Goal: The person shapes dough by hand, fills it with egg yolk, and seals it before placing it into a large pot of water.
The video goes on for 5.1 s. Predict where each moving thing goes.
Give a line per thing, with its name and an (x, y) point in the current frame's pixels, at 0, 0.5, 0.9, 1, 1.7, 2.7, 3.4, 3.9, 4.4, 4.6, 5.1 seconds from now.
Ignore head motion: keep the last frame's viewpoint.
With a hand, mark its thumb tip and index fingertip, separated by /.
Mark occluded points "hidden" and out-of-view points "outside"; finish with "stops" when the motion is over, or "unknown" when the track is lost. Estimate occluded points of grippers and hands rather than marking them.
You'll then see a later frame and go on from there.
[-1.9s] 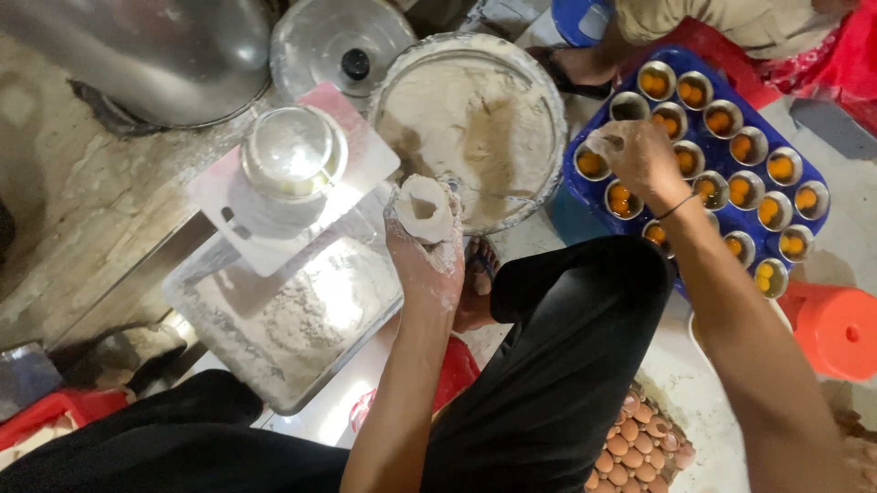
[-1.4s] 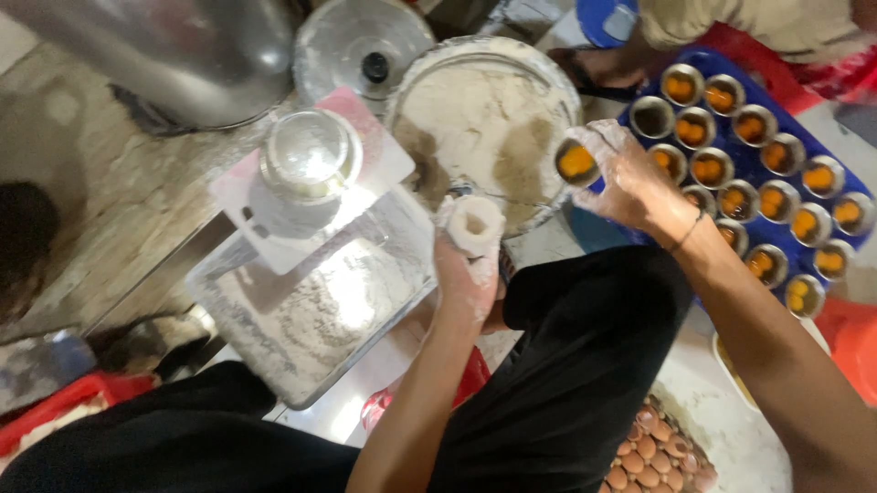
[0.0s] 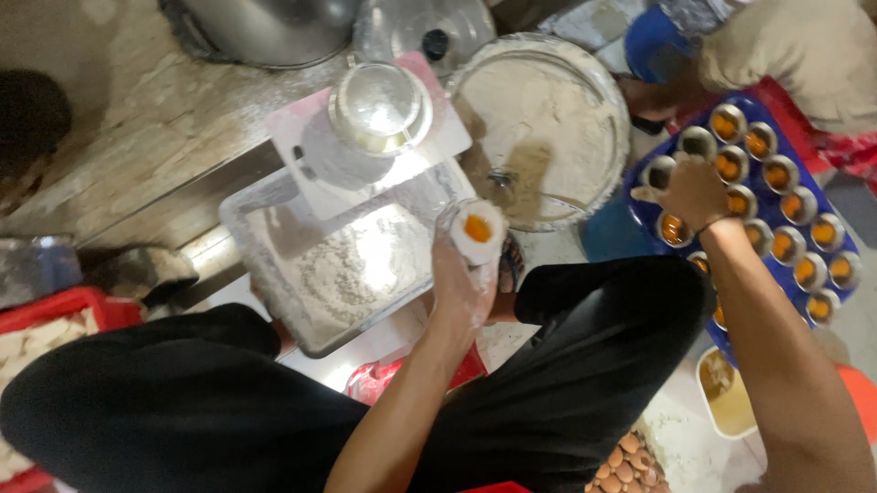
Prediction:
white dough piece: (477, 230) (365, 240) (349, 243) (354, 247) (374, 252) (342, 250) (342, 252) (348, 243) (361, 174) (370, 119) outside
small mesh strainer with wire handle: (377, 103) (377, 103) (377, 103) (377, 103) (377, 103) (377, 103) (377, 103) (377, 103) (377, 103) (355, 111) outside
left hand: (455, 208)/(467, 199) (339, 221)/(357, 217) (327, 219)/(346, 212) (334, 220)/(358, 216) (360, 227)/(385, 217) (319, 228)/(345, 217) (324, 220)/(349, 209) (312, 225)/(328, 213) (323, 147)/(350, 137) (325, 113)/(345, 119) (222, 97)/(196, 96)
right hand: (629, 191)/(678, 177) (383, 265)/(366, 247) (346, 272)/(353, 242) (336, 273)/(337, 253) (336, 257)/(344, 242) (332, 252)/(338, 249) (306, 245)/(313, 237) (335, 207)/(344, 189) (438, 202)/(447, 188) (417, 216)/(417, 211) (337, 22)/(344, 9)

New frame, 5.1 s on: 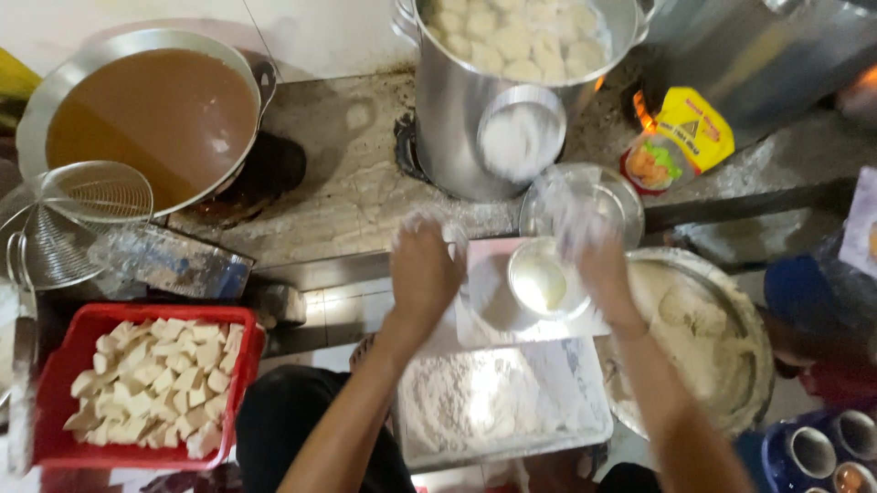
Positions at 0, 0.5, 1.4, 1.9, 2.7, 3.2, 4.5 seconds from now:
white dough piece: (519, 141) (525, 46) hidden hidden hidden hidden hidden
small mesh strainer with wire handle: (521, 134) (530, 36) (538, 17) (574, 205) (542, 275) stops
metal spoon: hidden hidden hidden hidden (621, 366) (607, 389) (671, 408)
left hand: (457, 250)/(436, 240) (478, 257)/(456, 230) (489, 283)/(474, 250) (496, 323)/(478, 310) (464, 405)/(446, 392) (464, 409)/(449, 397) (616, 345)/(607, 332)
right hand: (561, 229)/(565, 217) (574, 61)/(578, 66) (557, 63)/(572, 46) (624, 311)/(625, 298) (634, 394)/(637, 402) (625, 393)/(628, 402) (732, 428)/(726, 426)

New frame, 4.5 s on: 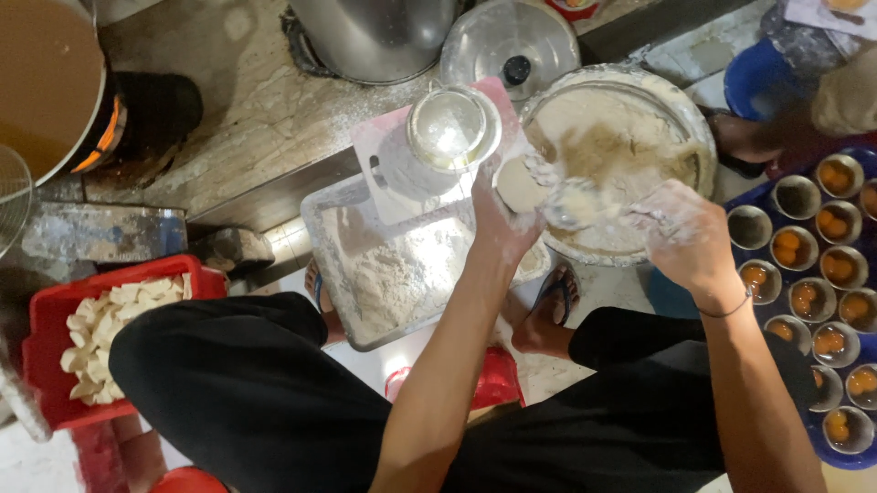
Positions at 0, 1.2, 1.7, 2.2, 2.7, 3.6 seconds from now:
metal spoon: (581, 205) (563, 227) stops
white dough piece: (521, 185) (410, 244) (420, 238) (410, 239) (365, 247) (408, 232)
left hand: (508, 155)/(511, 152) (391, 222)/(412, 218) (404, 210)/(425, 211) (387, 215)/(407, 210) (329, 223)/(354, 211) (373, 207)/(403, 203)
right hand: (642, 207)/(636, 206) (390, 243)/(375, 222) (437, 219)/(435, 192) (452, 225)/(451, 195) (437, 288)/(440, 273) (420, 252)/(407, 225)

